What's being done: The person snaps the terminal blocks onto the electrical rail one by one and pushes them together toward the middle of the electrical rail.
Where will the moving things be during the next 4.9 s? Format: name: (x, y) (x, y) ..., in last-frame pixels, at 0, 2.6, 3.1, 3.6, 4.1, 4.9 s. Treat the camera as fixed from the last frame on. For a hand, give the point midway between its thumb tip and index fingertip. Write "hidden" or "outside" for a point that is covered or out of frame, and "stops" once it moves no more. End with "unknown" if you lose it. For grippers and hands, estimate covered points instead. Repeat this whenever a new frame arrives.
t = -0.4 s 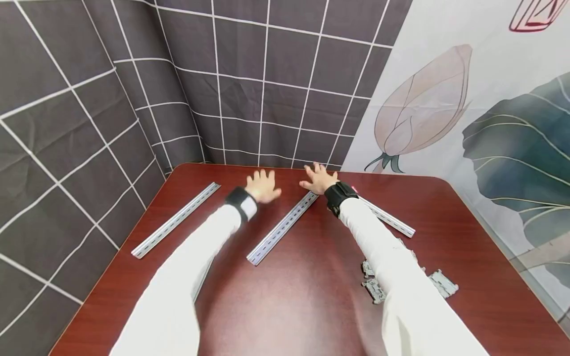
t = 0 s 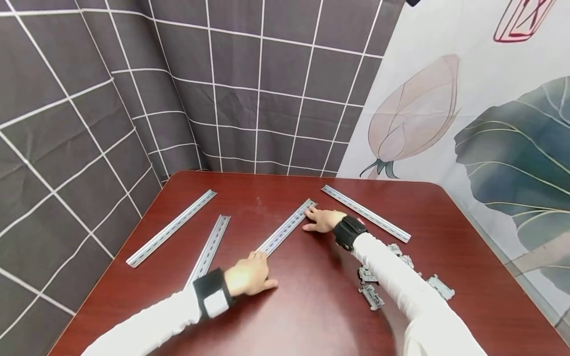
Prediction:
slotted silver DIN rail: (285, 229) (298, 248) stops
gray terminal block: (372, 297) hidden (253, 249) stops
left hand: (274, 269) (252, 273) (253, 274) (252, 279) (253, 275) (250, 280)

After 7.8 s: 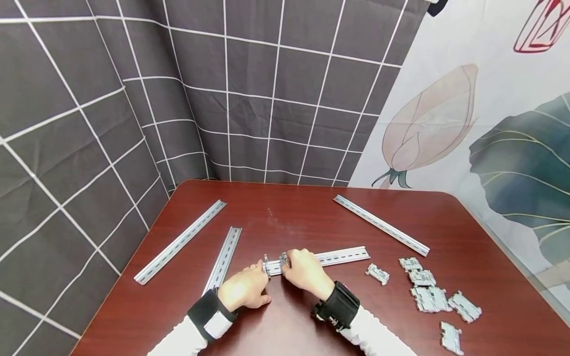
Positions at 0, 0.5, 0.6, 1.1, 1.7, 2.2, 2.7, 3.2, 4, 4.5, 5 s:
gray terminal block: (378, 274) (378, 274) (378, 274) (378, 274) (378, 274) (378, 274) (380, 274) (373, 258) (336, 256) (334, 254) (332, 253)
right hand: (293, 269) (288, 272) (288, 272) (287, 273) (281, 273) (296, 270) (388, 279) (374, 260) (340, 259) stops

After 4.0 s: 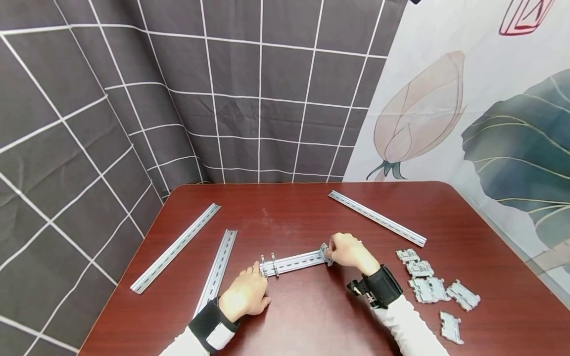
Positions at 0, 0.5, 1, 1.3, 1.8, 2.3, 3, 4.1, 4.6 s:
gray terminal block: (274, 265) (274, 265) (274, 265) (274, 265) (274, 265) (274, 265) (274, 265) (276, 262) (290, 258)
gray terminal block: (326, 254) (326, 252) (325, 251) (323, 250) (323, 251) (320, 252) hidden (313, 256) (313, 256)
right hand: (336, 255) (337, 254) (333, 252) (330, 253) (332, 254) (328, 255) (309, 255) (281, 271) (298, 268)

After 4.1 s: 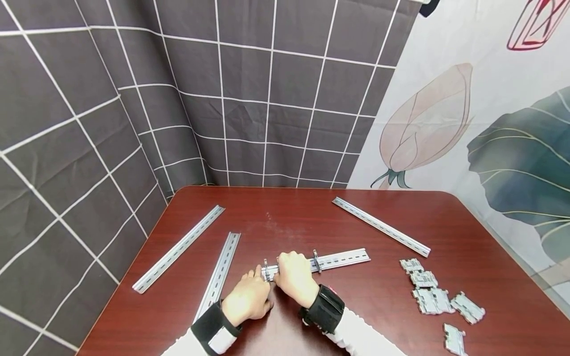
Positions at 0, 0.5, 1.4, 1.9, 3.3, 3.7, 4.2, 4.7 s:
gray terminal block: (265, 269) (265, 269) (265, 269) (265, 269) (274, 267) (294, 262) (307, 258) (310, 258)
gray terminal block: (280, 266) (294, 263) (313, 260) (313, 260) (314, 261) hidden hidden hidden
right hand: (284, 275) (302, 272) (321, 269) (322, 268) (280, 275) (300, 269) (315, 266) (318, 265)

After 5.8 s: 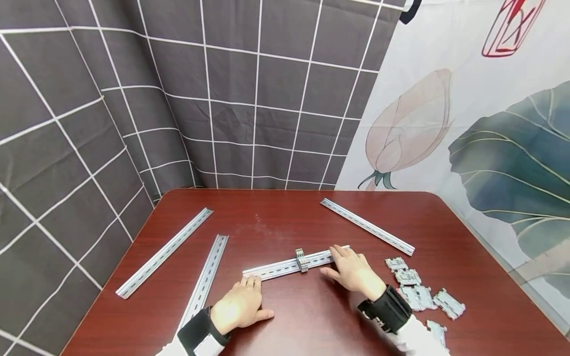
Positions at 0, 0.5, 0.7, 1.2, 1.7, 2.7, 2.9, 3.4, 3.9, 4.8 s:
slotted silver DIN rail: (299, 263) (298, 251) (296, 241) (290, 227) (280, 218) (270, 206) (271, 205) (275, 199) (280, 199) (281, 195)
gray terminal block: (298, 260) (296, 248) (295, 238) (287, 224) (277, 215) (268, 204) (269, 202) (274, 197) (279, 195) (279, 191)
gray terminal block: (301, 260) (298, 248) (297, 238) (290, 224) (279, 215) (270, 204) (271, 202) (276, 196) (281, 195) (281, 191)
gray terminal block: (304, 259) (300, 248) (299, 238) (291, 224) (282, 215) (272, 203) (272, 202) (277, 196) (282, 195) (283, 191)
left hand: (268, 298) (266, 274) (265, 263) (260, 248) (250, 235) (242, 222) (243, 218) (246, 207) (251, 205) (304, 217)
right hand: (329, 265) (331, 261) (329, 253) (320, 238) (308, 230) (297, 215) (298, 213) (301, 208) (305, 206) (352, 226)

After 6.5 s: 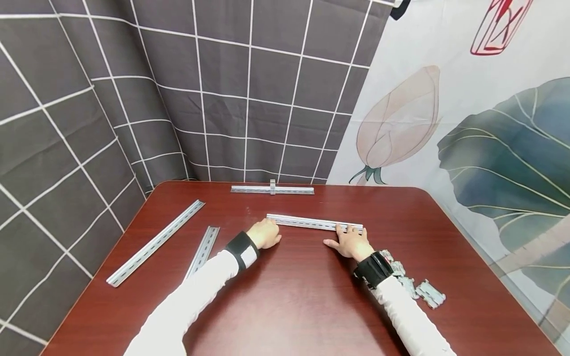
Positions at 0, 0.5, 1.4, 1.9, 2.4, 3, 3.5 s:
slotted silver DIN rail: (314, 223) (297, 227) (296, 235) (297, 237) (297, 237) (297, 237) hidden
gray terminal block: (387, 256) (387, 256) (387, 256) (383, 256) (380, 256) (383, 251) (373, 235)
left hand: (280, 237) (264, 253) (262, 261) (262, 264) stops
right hand: (335, 234) (321, 234) (321, 240) (366, 245) (387, 263) (390, 254) (378, 240)

